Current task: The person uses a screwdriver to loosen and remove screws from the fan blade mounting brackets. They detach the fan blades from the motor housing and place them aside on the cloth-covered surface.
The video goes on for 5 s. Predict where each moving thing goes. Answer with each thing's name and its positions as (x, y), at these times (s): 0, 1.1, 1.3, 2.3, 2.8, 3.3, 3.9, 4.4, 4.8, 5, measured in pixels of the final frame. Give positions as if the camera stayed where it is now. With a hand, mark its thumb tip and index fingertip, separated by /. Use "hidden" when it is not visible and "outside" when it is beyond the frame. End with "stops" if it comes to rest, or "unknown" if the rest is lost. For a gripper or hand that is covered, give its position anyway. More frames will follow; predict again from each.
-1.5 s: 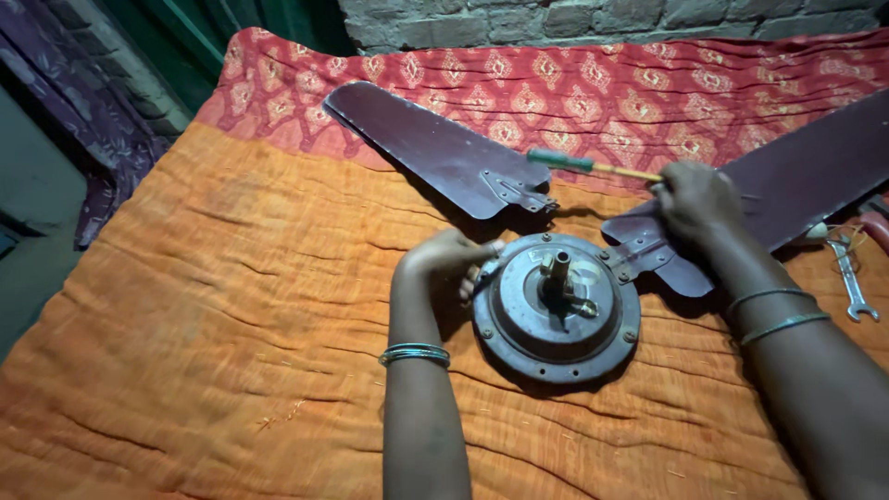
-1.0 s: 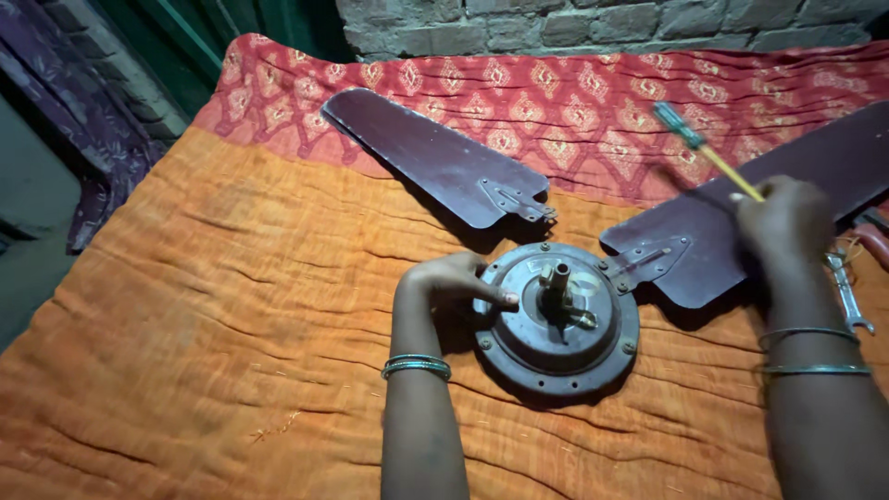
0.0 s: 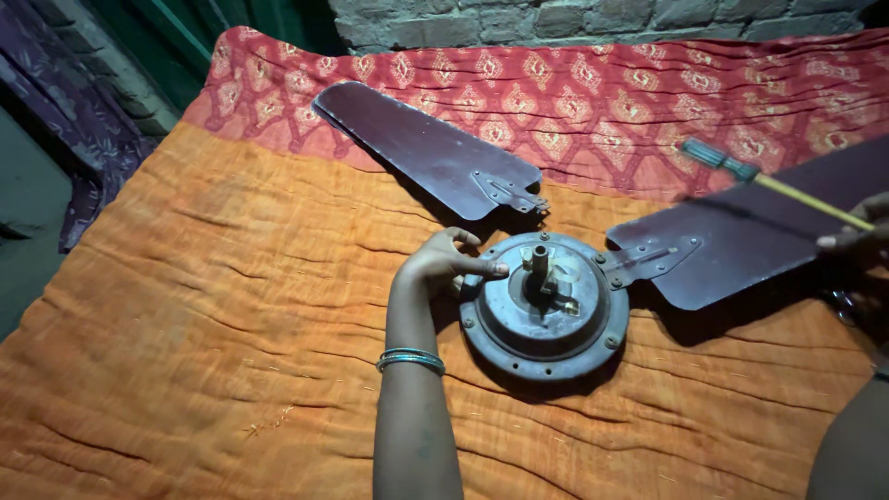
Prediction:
green-handled screwdriver: (792, 193) (740, 107) (748, 111) (638, 129) (633, 130) (639, 133) (609, 151) (619, 144) (713, 155) (727, 159)
left hand: (498, 270)/(477, 242) (544, 217)/(526, 201) (668, 316)/(669, 313) (578, 188)/(570, 179) (567, 193)/(571, 184) (526, 191)/(533, 186) (631, 153)/(594, 151) (629, 150)/(615, 143) (705, 175)/(691, 169) (718, 185)/(706, 175)
right hand: (802, 233)/(822, 237) (699, 171)/(696, 158) (709, 173)/(706, 155) (610, 206)/(614, 192) (609, 205)/(611, 189) (608, 215)/(618, 199) (602, 237)/(598, 217) (644, 231)/(629, 213) (841, 75)/(782, 18) (862, 54)/(822, 20)

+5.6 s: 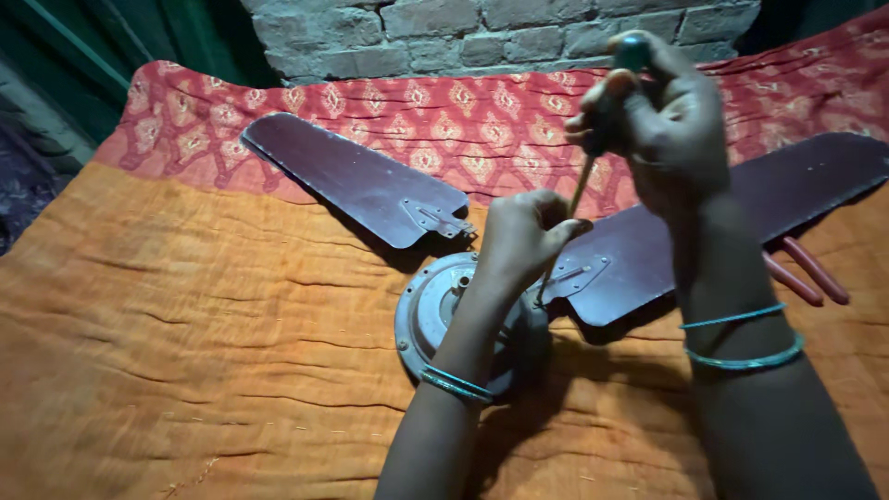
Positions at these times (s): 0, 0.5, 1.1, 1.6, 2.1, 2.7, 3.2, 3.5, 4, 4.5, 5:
green-handled screwdriver: (586, 171) (547, 178) (554, 183) (560, 168) (556, 173) (556, 175) (580, 168) (573, 169) (594, 164) (555, 174) (559, 177)
left hand: (583, 224)/(566, 215) (550, 225)/(548, 220) (568, 232)/(556, 227) (567, 219)/(552, 225) (559, 225)/(555, 226) (565, 229)/(556, 224) (572, 215)/(581, 210) (567, 210)/(582, 211) (580, 213)/(591, 211) (556, 223)/(558, 219) (569, 227)/(568, 215)
right hand: (619, 73)/(609, 56) (534, 90)/(532, 59) (552, 29)/(574, 90) (584, 5)/(591, 71) (567, 12)/(569, 65) (567, 2)/(559, 51) (632, 8)/(600, 68) (599, 9)/(585, 69) (661, 11)/(624, 63) (566, 3)/(551, 63) (570, 1)/(577, 81)

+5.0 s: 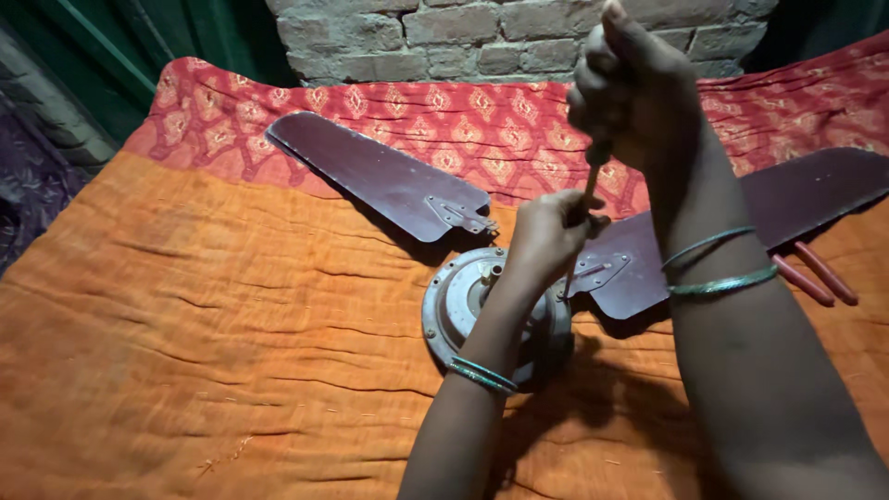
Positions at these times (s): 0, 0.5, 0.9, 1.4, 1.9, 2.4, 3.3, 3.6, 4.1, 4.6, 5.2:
green-handled screwdriver: (594, 167) (593, 178) (580, 173) (607, 171) (612, 175) (612, 173) (616, 174) (618, 172) (597, 152) (587, 162) (572, 167)
left hand: (598, 217)/(597, 205) (613, 235)/(605, 220) (588, 219)/(582, 214) (600, 221)/(595, 206) (599, 238)/(590, 225) (586, 235)/(592, 226) (583, 241)/(598, 229) (591, 236)/(598, 230) (580, 226)/(584, 221) (580, 235)/(579, 226) (588, 210)/(591, 203)
right hand: (619, 0)/(620, 74) (608, 23)/(611, 95) (623, 39)/(574, 81) (708, 32)/(630, 98) (729, 66)/(636, 116) (707, 58)/(627, 80) (700, 61)/(628, 97) (689, 60)/(634, 79) (626, 12)/(610, 36) (590, 30)/(585, 60) (580, 35)/(558, 72)

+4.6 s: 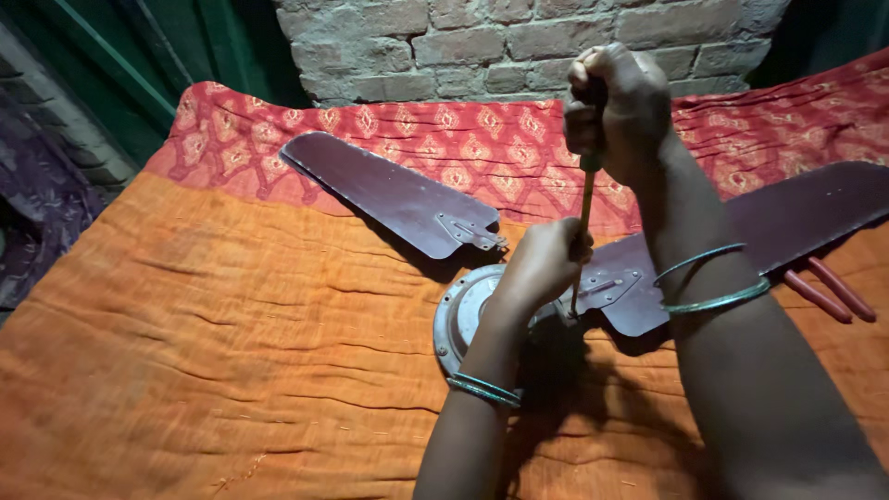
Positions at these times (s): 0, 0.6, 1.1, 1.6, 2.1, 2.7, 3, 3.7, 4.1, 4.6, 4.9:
green-handled screwdriver: (589, 181) (574, 186) (590, 193) (587, 191) (585, 199) (577, 194) (566, 196) (561, 195) (580, 196) (634, 198) (608, 190)
left hand: (583, 251)/(582, 243) (590, 227)/(594, 220) (595, 234)/(599, 227) (584, 232)/(591, 219) (591, 243)/(601, 242) (579, 243)/(590, 230) (584, 241)/(590, 235) (587, 235)/(590, 234) (595, 241)/(604, 237) (600, 264)/(611, 249) (589, 258)/(597, 247)
right hand: (589, 57)/(585, 85) (580, 61)/(559, 96) (599, 57)/(600, 117) (617, 82)/(574, 130) (636, 110)/(594, 183) (610, 89)/(578, 118) (584, 68)/(558, 136) (580, 78)/(534, 108) (597, 66)/(582, 127) (720, 61)/(694, 134) (649, 72)/(627, 91)

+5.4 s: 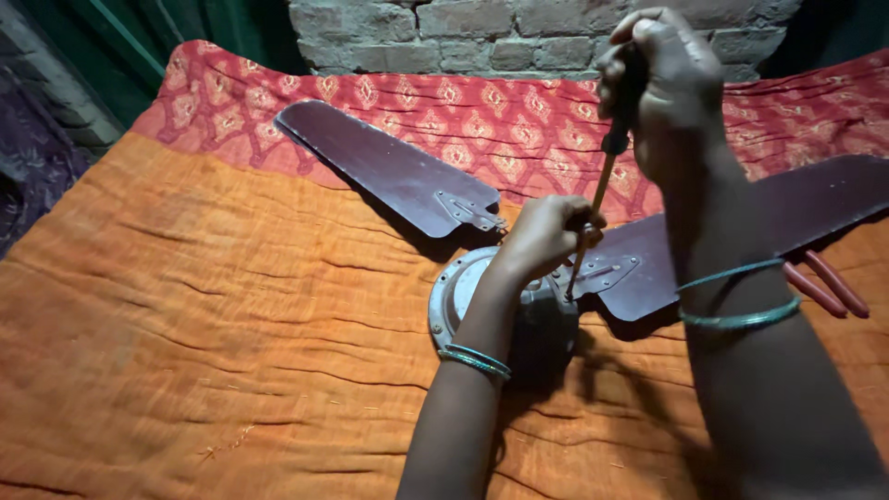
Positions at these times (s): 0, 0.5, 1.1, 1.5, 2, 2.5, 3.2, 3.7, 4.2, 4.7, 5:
green-handled screwdriver: (610, 164) (615, 163) (601, 173) (597, 177) (604, 174) (586, 168) (607, 169) (601, 173) (589, 176) (614, 168) (614, 164)
right hand: (656, 29)/(631, 38) (653, 30)/(639, 41) (640, 24)/(616, 97) (622, 43)/(603, 100) (648, 21)/(613, 66) (606, 27)/(584, 75) (637, 24)/(618, 76) (624, 28)/(613, 91) (608, 34)/(602, 100) (654, 19)/(628, 49) (653, 20)/(645, 68)

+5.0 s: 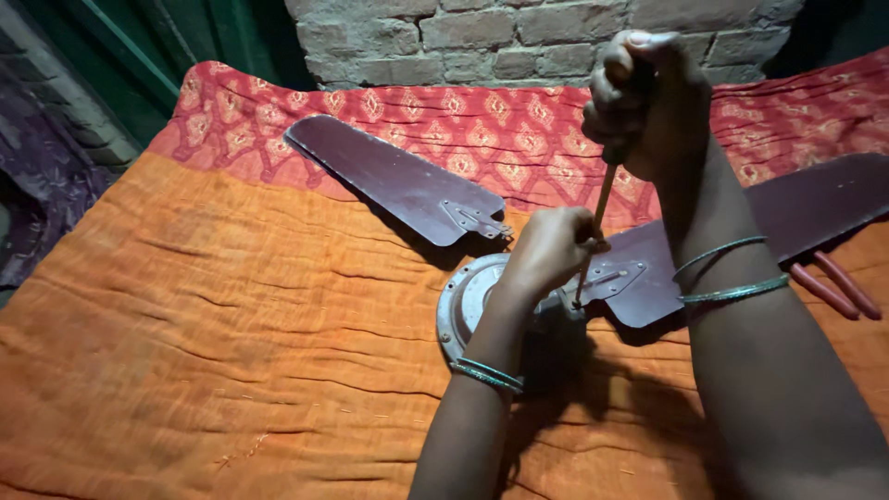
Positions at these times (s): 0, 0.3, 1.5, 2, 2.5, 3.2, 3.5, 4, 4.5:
green-handled screwdriver: (610, 174) (597, 173) (594, 178) (611, 180) (599, 189) (609, 186) (596, 181) (608, 184) (617, 181)
left hand: (601, 243)/(598, 233) (591, 228)/(596, 217) (608, 233)/(593, 221) (613, 241)/(599, 230) (602, 236)/(600, 229) (588, 244)/(590, 235) (598, 241)/(590, 226) (597, 237)/(592, 229) (603, 248)/(606, 237)
right hand: (641, 36)/(635, 81) (621, 41)/(599, 79) (617, 27)/(591, 93) (630, 47)/(624, 99) (667, 39)/(594, 106) (661, 120)/(601, 165) (616, 131)/(583, 147) (600, 160)/(611, 139) (623, 157)/(621, 146)

